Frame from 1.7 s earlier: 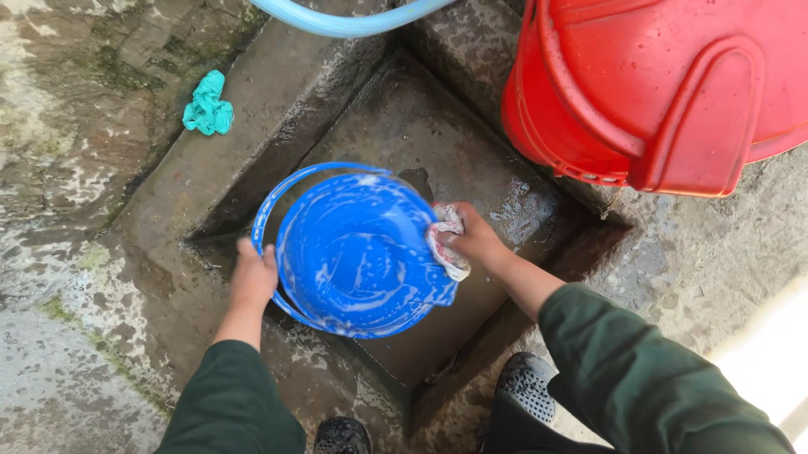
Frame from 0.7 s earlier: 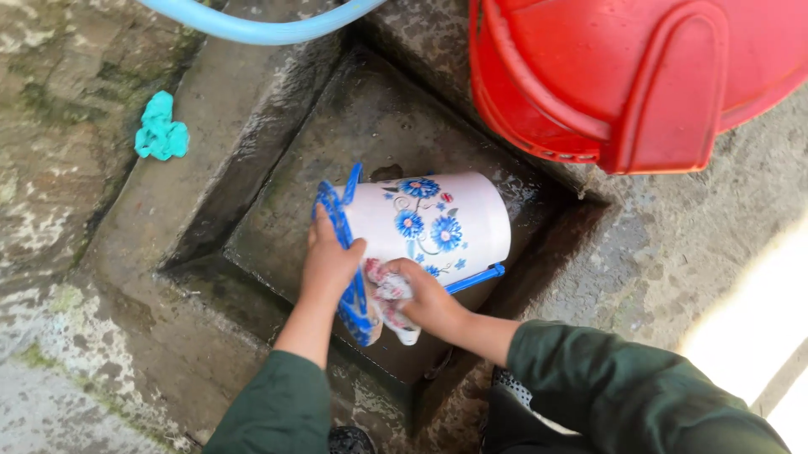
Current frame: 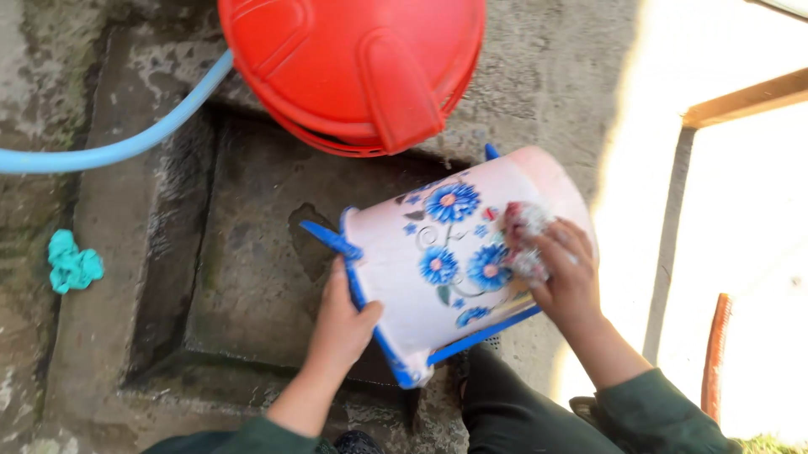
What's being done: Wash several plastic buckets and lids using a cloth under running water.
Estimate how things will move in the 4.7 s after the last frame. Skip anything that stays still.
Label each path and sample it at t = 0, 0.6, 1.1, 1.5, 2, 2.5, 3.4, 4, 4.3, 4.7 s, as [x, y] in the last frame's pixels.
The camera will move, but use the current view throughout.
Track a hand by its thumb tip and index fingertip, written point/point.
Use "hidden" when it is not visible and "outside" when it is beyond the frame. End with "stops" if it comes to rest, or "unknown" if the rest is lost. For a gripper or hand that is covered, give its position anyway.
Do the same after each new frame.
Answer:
white floral pedal bin with blue lid: [457, 255] [538, 209] [564, 230] [560, 217] [554, 198] [560, 219] [551, 208] [532, 205] [523, 205] [520, 216]
soapy white and red cloth: [525, 240] [592, 191] [525, 168] [570, 187] [534, 224] [591, 215] [627, 204] [614, 122] [619, 221] [604, 141]
left hand: [376, 304]/[346, 250] [467, 225]/[449, 182] [484, 262]/[478, 218] [487, 260]/[471, 217] [473, 243]/[454, 197] [493, 309]/[471, 251] [475, 229]/[465, 172] [523, 280]/[535, 194] [524, 272]/[521, 190] [517, 272]/[519, 198]
right hand: [524, 271]/[525, 239] [576, 224]/[588, 193] [523, 187]/[522, 159] [558, 213]/[572, 185] [532, 259]/[540, 225] [575, 256]/[588, 227] [603, 240]/[628, 205] [602, 158]/[612, 130] [597, 246]/[618, 211] [598, 179]/[600, 150]

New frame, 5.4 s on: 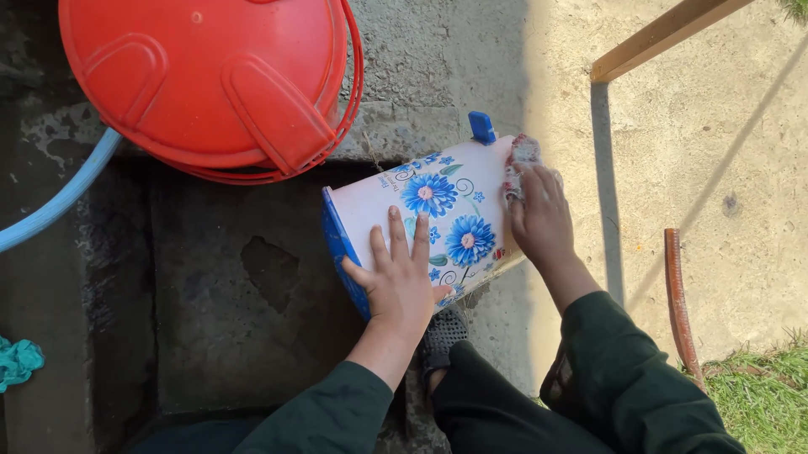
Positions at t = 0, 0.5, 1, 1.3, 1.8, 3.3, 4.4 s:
white floral pedal bin with blue lid: [433, 230] [441, 221] [444, 227] [435, 224] [439, 229] [444, 253] [466, 257]
soapy white and red cloth: [520, 166] [483, 188] [359, 205] [372, 265] [350, 210] [473, 184] [478, 227]
left hand: [446, 289]/[420, 217] [405, 293]/[330, 242] [402, 305]/[343, 245] [416, 311]/[345, 268] [412, 324]/[356, 276] [389, 321]/[381, 287] [386, 323]/[372, 280]
right hand: [518, 200]/[520, 166] [480, 225]/[480, 190] [378, 227]/[361, 197] [390, 300]/[371, 267] [373, 244]/[357, 212] [476, 191]/[472, 181] [472, 263]/[480, 233]

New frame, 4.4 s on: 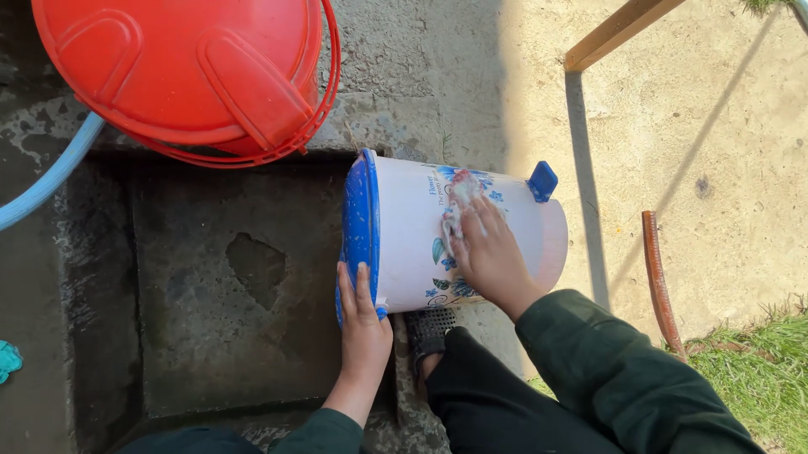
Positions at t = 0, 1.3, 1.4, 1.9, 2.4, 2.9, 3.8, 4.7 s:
white floral pedal bin with blue lid: [452, 236] [445, 223] [447, 224] [447, 218] [445, 202] [446, 203] [449, 214] [460, 226]
soapy white and red cloth: [462, 204] [562, 230] [566, 231] [557, 203] [609, 186] [617, 158] [408, 236] [378, 177]
left hand: [378, 308]/[361, 264] [412, 283]/[348, 234] [422, 265]/[359, 217] [387, 252]/[375, 208] [384, 252]/[374, 210] [386, 254]/[385, 217] [386, 250]/[354, 221] [401, 277]/[366, 224]
right hand: [459, 241]/[464, 210] [559, 226]/[564, 202] [564, 224]/[566, 202] [551, 209]/[555, 179] [594, 184]/[612, 157] [600, 152]/[604, 140] [424, 279]/[400, 235] [387, 195]/[374, 163]

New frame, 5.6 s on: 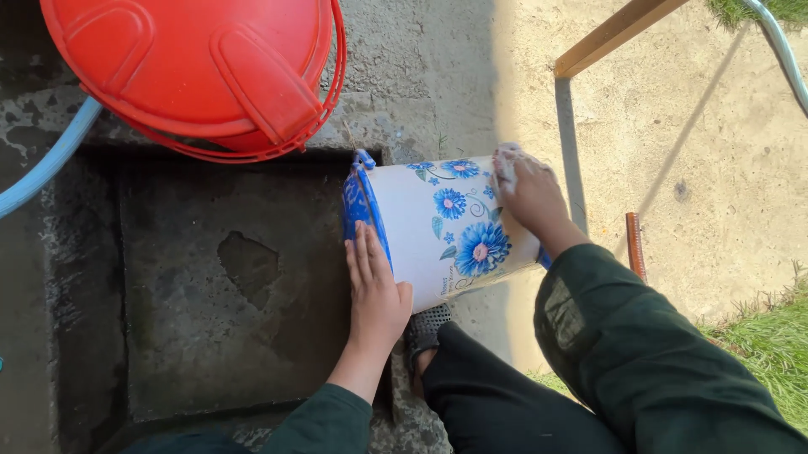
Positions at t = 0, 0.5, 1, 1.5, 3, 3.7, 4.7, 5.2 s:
white floral pedal bin with blue lid: [444, 227] [451, 233] [427, 201] [417, 181] [419, 194] [436, 191] [433, 200] [437, 206]
soapy white and red cloth: [508, 165] [562, 202] [546, 179] [540, 191] [470, 98] [413, 202] [386, 235] [393, 236]
left hand: [394, 276]/[363, 228] [399, 276]/[370, 226] [412, 320]/[381, 290] [342, 176]/[313, 141] [383, 221]/[366, 187] [358, 210]/[323, 168] [356, 231]/[326, 188] [369, 239]/[337, 195]
right hand: [497, 177]/[506, 160] [556, 195]/[557, 194] [547, 182]/[547, 159] [540, 198]/[562, 174] [453, 116]/[454, 105] [419, 246]/[403, 208] [402, 279]/[385, 234] [419, 270]/[393, 241]

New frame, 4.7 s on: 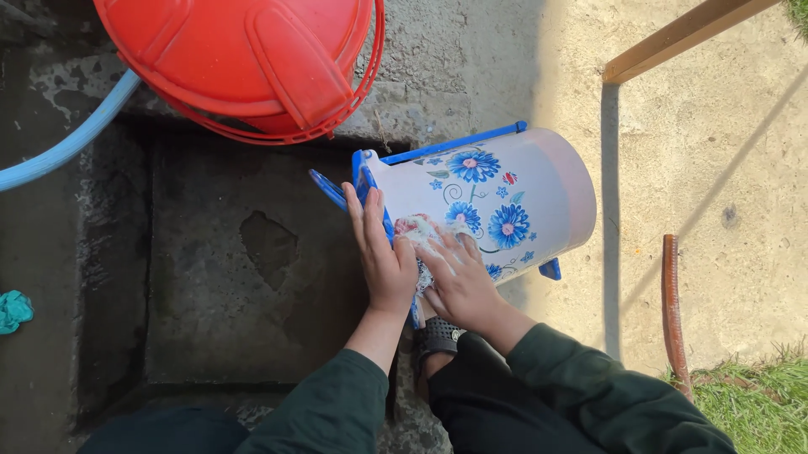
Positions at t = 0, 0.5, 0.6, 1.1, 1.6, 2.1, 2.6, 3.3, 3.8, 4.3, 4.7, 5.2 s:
white floral pedal bin with blue lid: [475, 214] [479, 221] [476, 219] [467, 216] [468, 224] [459, 230] [471, 227] [482, 229] [487, 204] [481, 194] [476, 187] [467, 185]
soapy white and red cloth: [420, 242] [428, 243] [417, 229] [436, 244] [464, 194] [579, 203] [464, 197] [597, 185] [611, 214] [429, 233] [429, 236] [524, 178]
left hand: [392, 235]/[369, 189] [404, 245]/[379, 198] [406, 244]/[388, 200] [383, 239]/[360, 196] [406, 252]/[391, 209] [402, 251]/[393, 207] [401, 250]/[394, 209] [397, 192]/[368, 189] [388, 197]/[366, 144] [401, 240]/[375, 165] [410, 250]/[380, 175] [410, 254]/[397, 193]
right hand: [430, 287]/[420, 241] [449, 281]/[427, 249] [439, 264]/[415, 234] [454, 278]/[435, 242] [469, 216]/[464, 185] [549, 223]/[569, 191] [467, 220]/[471, 186] [591, 186]/[592, 165] [600, 220]/[616, 192] [428, 277]/[427, 241] [422, 275]/[421, 238] [513, 203]/[522, 179]

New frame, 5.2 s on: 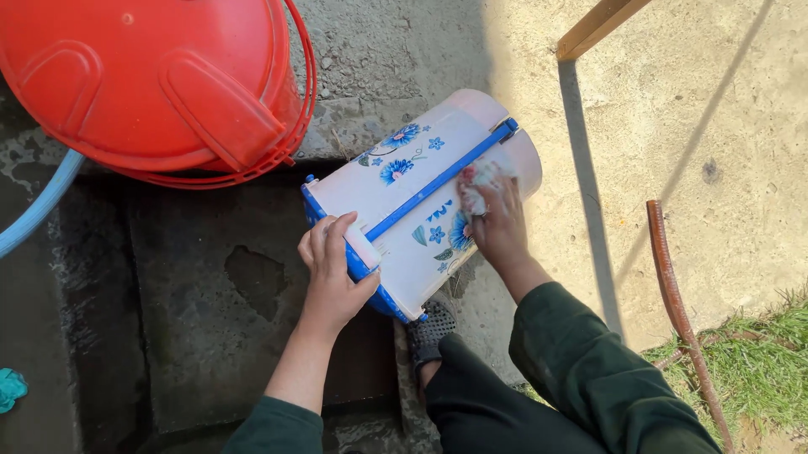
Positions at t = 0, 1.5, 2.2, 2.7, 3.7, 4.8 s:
white floral pedal bin with blue lid: [422, 202] [421, 210] [425, 209] [421, 208] [415, 231] [424, 218]
soapy white and red cloth: [482, 184] [381, 235] [384, 237] [528, 122] [523, 170] [327, 200]
left hand: [376, 278]/[352, 220] [385, 276]/[329, 215] [396, 286]/[332, 233] [410, 294]/[371, 236] [404, 333]/[396, 297] [398, 337]/[398, 316]
right hand: [476, 210]/[480, 186] [414, 247]/[387, 224] [396, 267]/[383, 235] [534, 130]/[536, 116] [504, 201]/[514, 177] [349, 225]/[335, 205]

